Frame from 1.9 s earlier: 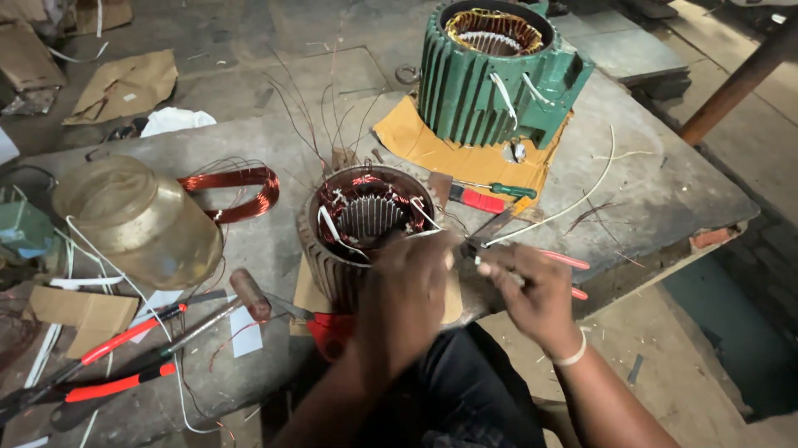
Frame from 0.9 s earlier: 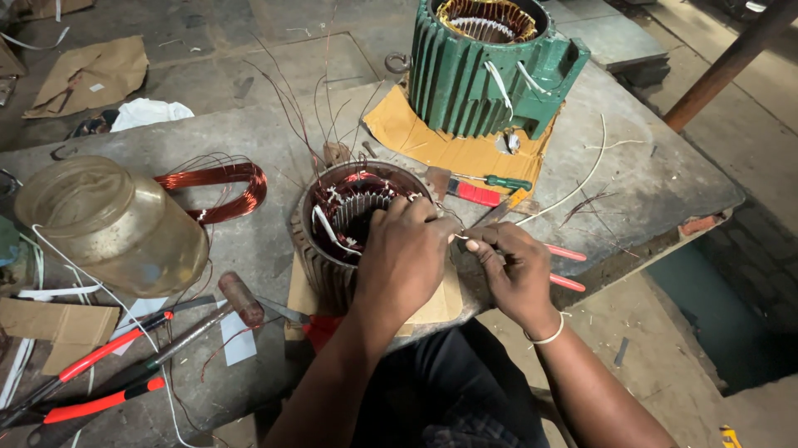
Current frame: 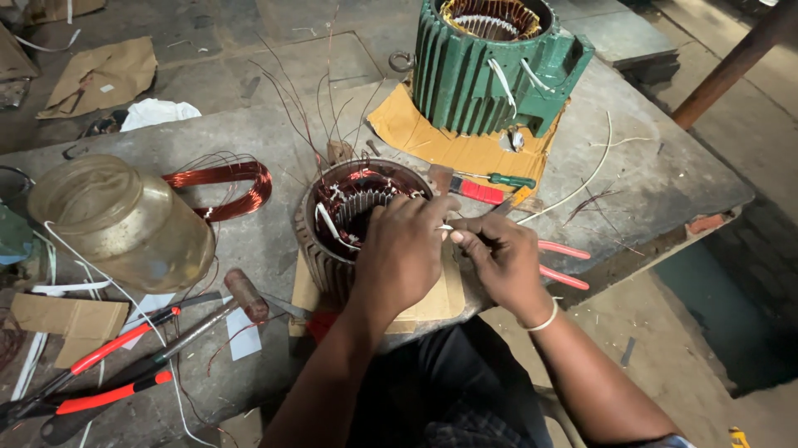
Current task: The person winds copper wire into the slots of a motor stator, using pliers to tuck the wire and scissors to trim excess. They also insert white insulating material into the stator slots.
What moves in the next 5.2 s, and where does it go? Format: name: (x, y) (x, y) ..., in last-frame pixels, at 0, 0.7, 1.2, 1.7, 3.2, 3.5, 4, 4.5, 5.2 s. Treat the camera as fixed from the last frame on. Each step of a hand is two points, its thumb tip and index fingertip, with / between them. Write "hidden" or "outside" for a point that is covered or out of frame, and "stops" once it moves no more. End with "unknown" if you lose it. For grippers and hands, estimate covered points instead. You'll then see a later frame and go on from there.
brown motor stator with copper windings: (359, 225) (375, 223) (379, 223) (382, 224) (385, 237) stops
short white insulating sleeve: (446, 228) (448, 224) (434, 213) (444, 211) (462, 207) (472, 202) (490, 195) (474, 196) (449, 227)
left hand: (437, 230)/(451, 201) (414, 236)/(417, 226) (412, 235)/(400, 218) (407, 233)/(408, 215) (406, 237)/(410, 228) (417, 224)/(421, 217) (440, 218)/(436, 209) (432, 209)/(430, 193) (399, 253)/(400, 254)
right hand: (460, 235)/(458, 222) (464, 234)/(425, 219) (433, 224)/(426, 214) (427, 221)/(428, 214) (436, 218)/(438, 209) (444, 222)/(436, 210) (455, 210)/(449, 200) (446, 199)/(440, 197) (435, 221)/(425, 219)

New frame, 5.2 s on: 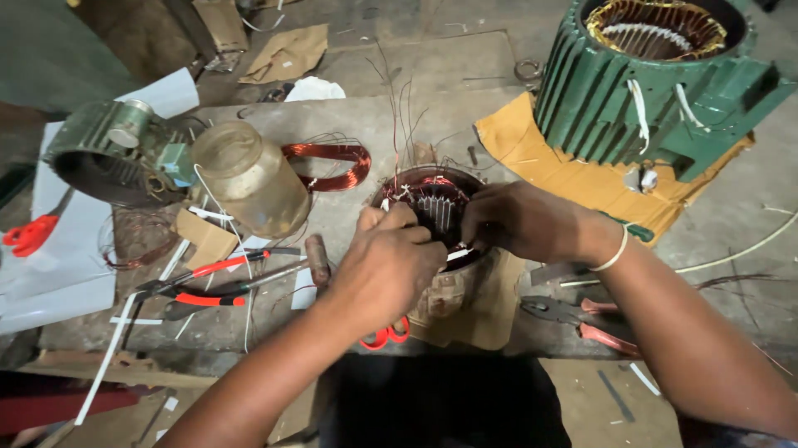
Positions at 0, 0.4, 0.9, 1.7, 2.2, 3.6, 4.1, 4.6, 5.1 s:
brown motor stator with copper windings: (434, 240) (434, 240) (434, 240) (421, 231) (419, 228) (429, 235) (434, 231) (444, 240) (449, 236)
short white insulating sleeve: (458, 254) (450, 248) (449, 253) (444, 252) (404, 210) stops
pliers with pinkish-red handles: (583, 319) (583, 319) (583, 319) (583, 319) (610, 310) (642, 284) stops
left hand: (428, 264)/(431, 265) (420, 248)/(435, 244) (408, 246)/(436, 242) (434, 297)/(435, 256) (358, 244)/(341, 204) (365, 218)/(349, 186) (394, 164)/(407, 142) (489, 233)/(493, 225) (507, 191)/(512, 195)
right hand: (483, 242)/(472, 238) (479, 244)/(469, 243) (481, 243)/(456, 239) (441, 311)/(447, 256) (538, 296)/(560, 262) (545, 209)/(510, 220) (468, 344)/(482, 292) (481, 337)/(482, 320) (500, 321)/(497, 306)

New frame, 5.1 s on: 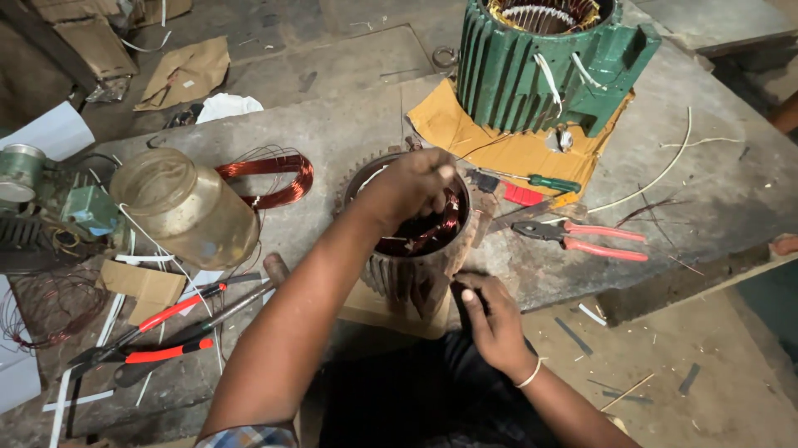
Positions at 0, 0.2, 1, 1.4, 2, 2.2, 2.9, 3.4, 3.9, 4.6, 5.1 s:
long white insulating sleeve: (657, 179) (657, 179) (657, 179) (657, 179) (657, 179) (657, 179) (638, 148) (451, 263) (435, 232) (460, 353) (452, 324)
left hand: (453, 172)/(457, 175) (410, 99)/(417, 104) (382, 285)/(403, 253) (373, 258)/(391, 240) (382, 202)/(398, 211) (359, 178)/(377, 195) (272, 314)/(268, 296) (420, 312)/(416, 283) (365, 258)/(374, 243) (405, 314)/(382, 280) (444, 336)/(424, 290)
right hand: (470, 293)/(463, 281) (475, 272)/(471, 262) (476, 200)/(460, 193) (468, 217)/(456, 210) (668, 84)/(660, 75) (734, 91)/(720, 89) (704, 141)/(687, 134) (528, 241)/(521, 225) (478, 190)/(464, 182) (484, 294)/(470, 289) (466, 324)/(462, 318)

